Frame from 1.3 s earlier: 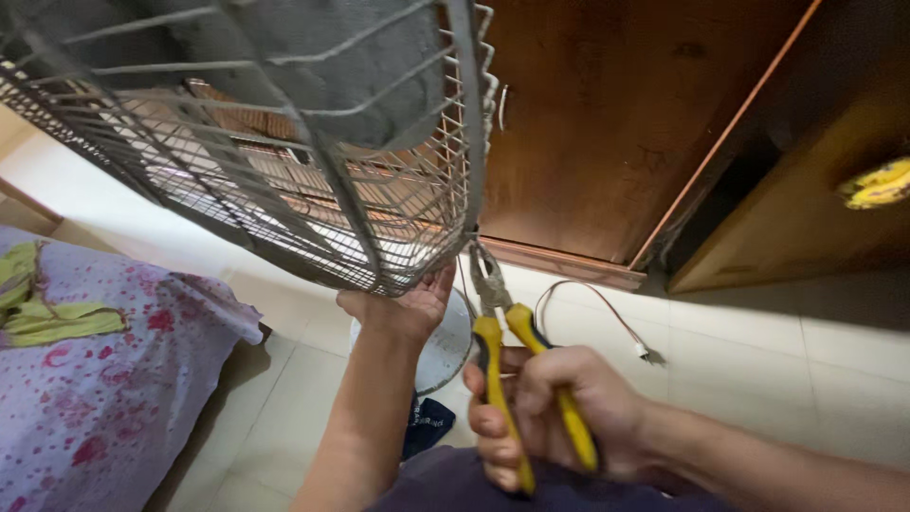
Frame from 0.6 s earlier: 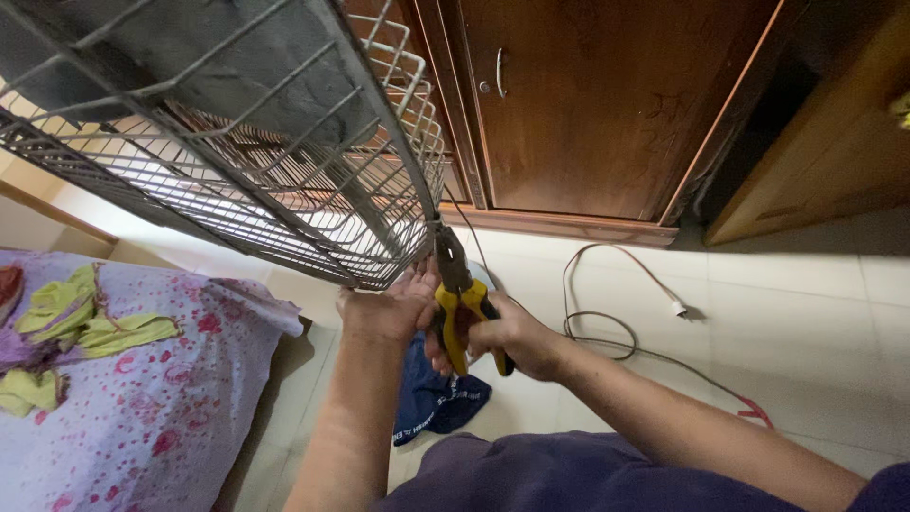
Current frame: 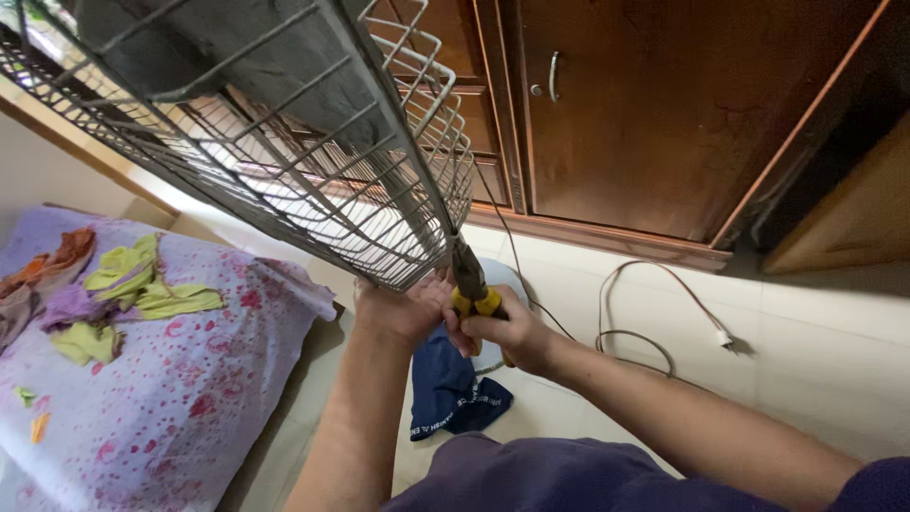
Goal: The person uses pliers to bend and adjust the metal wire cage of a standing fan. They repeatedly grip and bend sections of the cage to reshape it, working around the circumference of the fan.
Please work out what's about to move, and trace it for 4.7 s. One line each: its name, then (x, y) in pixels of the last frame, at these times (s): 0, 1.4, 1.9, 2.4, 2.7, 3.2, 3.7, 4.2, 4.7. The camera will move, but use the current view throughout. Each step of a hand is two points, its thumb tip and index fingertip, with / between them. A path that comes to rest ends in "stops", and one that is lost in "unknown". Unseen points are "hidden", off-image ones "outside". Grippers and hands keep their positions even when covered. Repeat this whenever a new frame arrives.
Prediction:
yellow and black pliers: (473, 289) (500, 332) (504, 333) (510, 367) (527, 357) (478, 381) (389, 427) (366, 388) (341, 371)
standing fan with wire cage: (291, 128) (334, 155) (348, 157) (330, 156) (324, 163) (333, 124) stops
left hand: (367, 260)/(423, 239) (340, 261)/(403, 224) (337, 265)/(405, 227) (348, 264)/(415, 237) (344, 269)/(422, 266) (394, 310)/(441, 313) (361, 386)/(385, 460) (337, 346)/(352, 411) (315, 336)/(341, 387)
right hand: (466, 330)/(454, 328) (502, 375)/(485, 381) (508, 377)/(487, 381) (514, 400)/(488, 379) (526, 382)/(505, 379) (473, 402)/(470, 403) (385, 433)/(387, 449) (359, 393)/(366, 404) (322, 385)/(331, 383)

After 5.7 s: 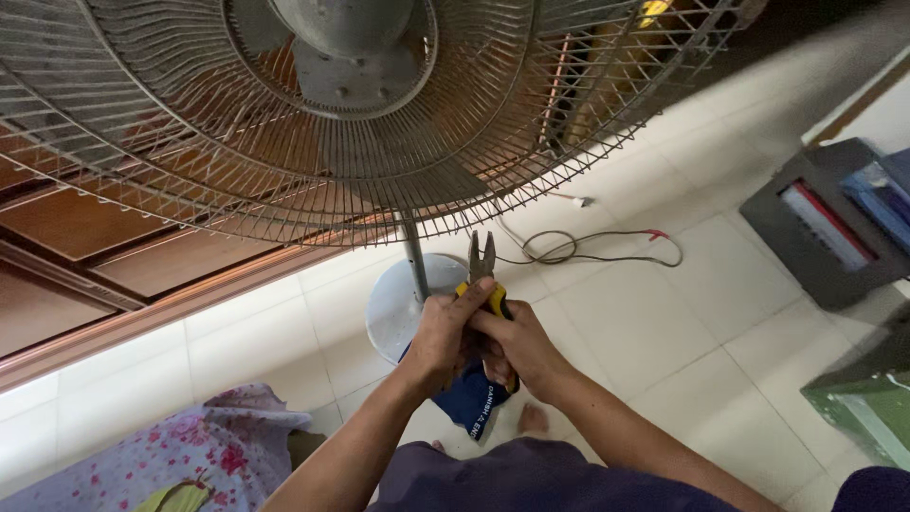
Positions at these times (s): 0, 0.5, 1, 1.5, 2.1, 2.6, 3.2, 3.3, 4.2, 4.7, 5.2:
yellow and black pliers: (483, 293) (515, 308) (570, 299) (574, 304) (630, 294) (619, 300) (559, 258) (553, 258) (542, 254) (537, 255) (536, 237)
standing fan with wire cage: (370, 92) (370, 92) (370, 92) (370, 92) (370, 92) (370, 92) (370, 92) (423, 138) (404, 165) (394, 181) (400, 194)
left hand: (483, 282)/(495, 324) (475, 269)/(487, 299) (464, 232)/(459, 244) (443, 222)/(433, 245) (466, 230)/(442, 245) (460, 230)/(442, 234) (391, 250)/(425, 237) (393, 245)/(423, 231) (417, 237)/(388, 201) (418, 235)/(399, 185) (428, 233)/(401, 189)
right hand: (470, 310)/(487, 341) (505, 314)/(492, 324) (561, 298)/(559, 317) (558, 300)/(558, 313) (618, 288)/(614, 297) (611, 295)/(604, 310) (561, 271)/(545, 273) (559, 270)/(539, 270) (548, 267)/(519, 265) (541, 262)/(525, 267) (540, 242)/(525, 247)

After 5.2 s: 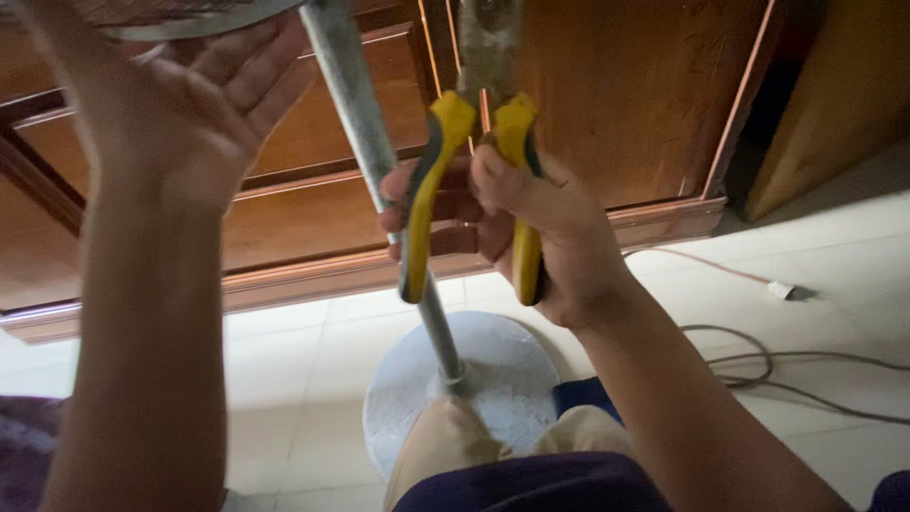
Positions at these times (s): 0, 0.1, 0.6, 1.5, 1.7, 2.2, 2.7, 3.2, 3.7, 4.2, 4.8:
yellow and black pliers: (481, 131) (475, 116) (485, 79) (486, 67) (473, 67) (474, 49) (467, 53) (481, 49) (477, 57) (473, 60) (465, 47)
standing fan with wire cage: (185, 14) (187, 10) (194, 12) outside stops
left hand: outside/(189, 1) (21, 19)/(194, 6) (82, 51)/(236, 30) (364, 23)/(448, 49) (403, 16)/(466, 68) (435, 2)/(477, 57) (459, 11)/(478, 54) (480, 21)/(489, 32) (476, 16)/(488, 24) (479, 23)/(491, 42) outside/(478, 43)
right hand: (490, 149)/(443, 172) (488, 139)/(467, 179) (501, 97)/(457, 131) (501, 157)/(432, 92) (493, 161)/(418, 90) (488, 148)/(417, 90) (489, 141)/(450, 113) (497, 121)/(450, 101) (493, 139)/(442, 111) (495, 138)/(434, 99) (482, 138)/(460, 123)

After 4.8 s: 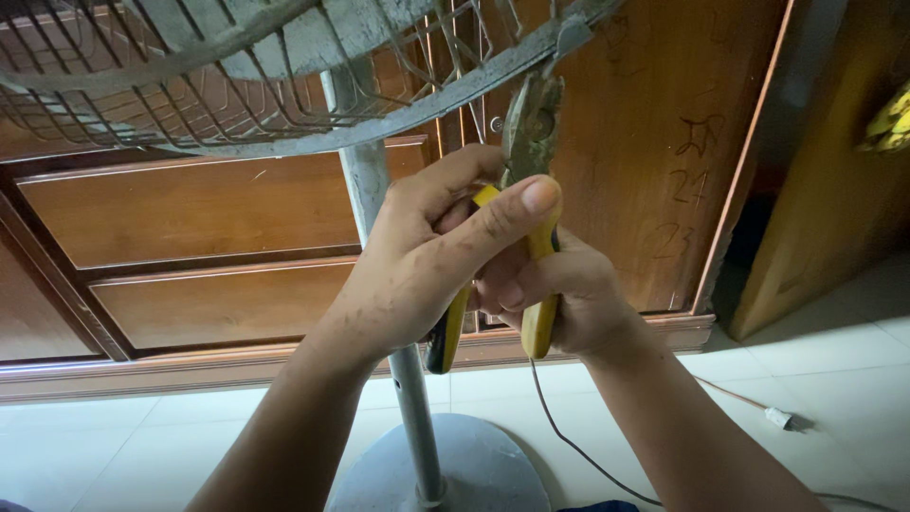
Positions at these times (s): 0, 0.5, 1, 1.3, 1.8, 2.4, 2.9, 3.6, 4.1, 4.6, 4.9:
yellow and black pliers: (518, 206) (514, 216) (532, 230) (524, 240) (807, 248) (386, 293) (412, 238) (404, 221) (432, 211) (506, 192) (514, 191)
standing fan with wire cage: (284, 64) (284, 64) (288, 67) (294, 75) (118, 82) (153, 71) (186, 14) (186, 14) (186, 14) (254, 27) (255, 42)
left hand: (545, 185)/(531, 202) (551, 198)/(540, 222) (255, 106)/(422, 73) (191, 109)/(339, 36) (35, 98)/(271, 127) outside/(248, 135) (353, 240)/(405, 295) (347, 216)/(383, 287) (299, 178)/(333, 194) (178, 82)/(414, 112) (89, 35)/(388, 70)
right hand: (523, 290)/(499, 271) (518, 303)/(472, 266) (549, 317)/(492, 274) (535, 327)/(486, 285) (731, 292)/(696, 239) (406, 363)/(361, 326) (407, 266)/(390, 244) (401, 263)/(387, 235) (434, 286)/(373, 240) (481, 245)/(461, 212) (491, 250)/(477, 217)

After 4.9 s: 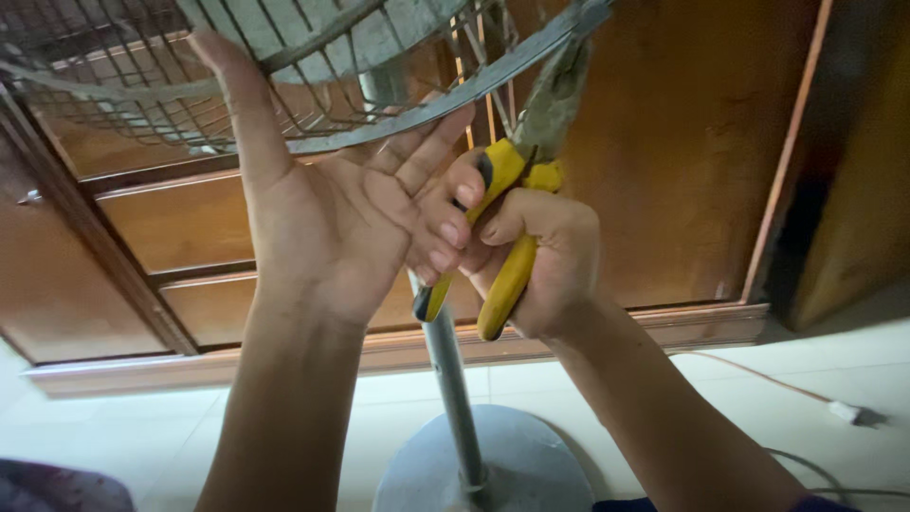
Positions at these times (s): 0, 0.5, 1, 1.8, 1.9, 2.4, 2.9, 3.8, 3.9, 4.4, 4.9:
yellow and black pliers: (518, 174) (493, 184) (496, 184) (517, 197) (517, 197) (521, 205) (530, 211) (558, 225) stops
standing fan with wire cage: (291, 64) (269, 113) (280, 128) (280, 128) (280, 128) (280, 128) (280, 128) (338, 147) (336, 145) (319, 139) (321, 134)
left hand: (172, 72)/(404, 75) (194, 140)/(350, 94) (320, 168)/(409, 208) (473, 186)/(493, 221) (477, 186)/(486, 226) (443, 169)/(410, 202) (352, 138)/(462, 143) (546, 96)/(601, 159) (543, 97)/(596, 158) (483, 120)/(556, 135) (298, 213)/(436, 147)
right hand: (500, 228)/(486, 198) (472, 244)/(442, 204) (472, 238)/(460, 185) (490, 250)/(480, 242) (492, 254)/(473, 244) (508, 257)/(483, 247) (517, 271)/(469, 253) (571, 284)/(545, 277) (570, 283)/(547, 278) (560, 293)/(511, 288) (525, 213)/(512, 293)

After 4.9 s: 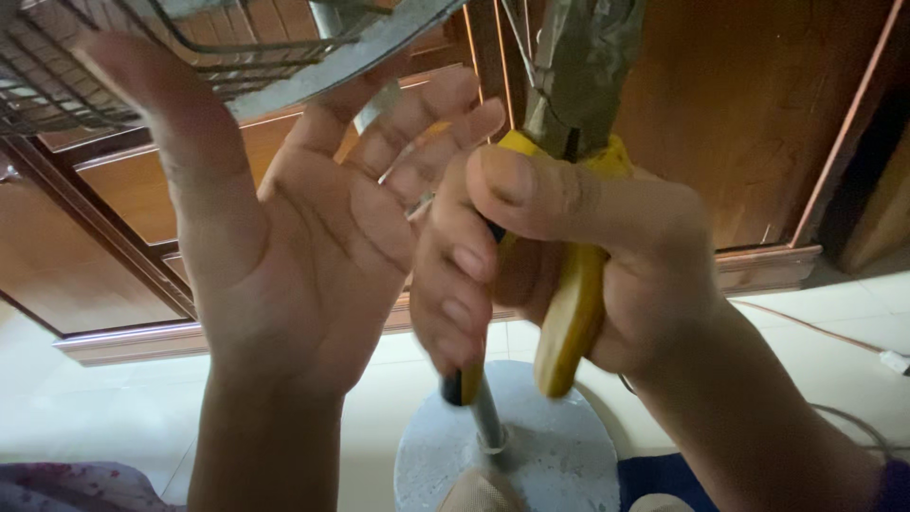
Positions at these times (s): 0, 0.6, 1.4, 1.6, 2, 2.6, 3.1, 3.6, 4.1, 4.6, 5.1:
yellow and black pliers: (559, 174) (505, 169) (465, 187) (462, 182) (490, 187) (509, 192) (453, 179) (449, 181) (430, 219) (486, 229) (632, 284)
standing fan with wire cage: (199, 50) (198, 50) (168, 37) (164, 34) (160, 27) (195, 39) (152, 44) (158, 49) (107, 53) (152, 56) (167, 165)
left hand: (151, 174)/(400, 73) (45, 67)/(367, 33) outside/(297, 75) outside/(300, 83) outside/(305, 62) (33, 92)/(317, 75) outside/(264, 72) outside/(297, 96) outside/(201, 87) outside/(202, 54) outside/(132, 87)
right hand: (512, 160)/(496, 271) (503, 69)/(462, 219) (407, 149)/(413, 255) (411, 158)/(417, 265) (451, 170)/(450, 263) (474, 173)/(465, 266) (374, 197)/(408, 271) (374, 198)/(384, 265) (350, 268)/(380, 314) (425, 258)/(447, 345) (567, 291)/(555, 343)

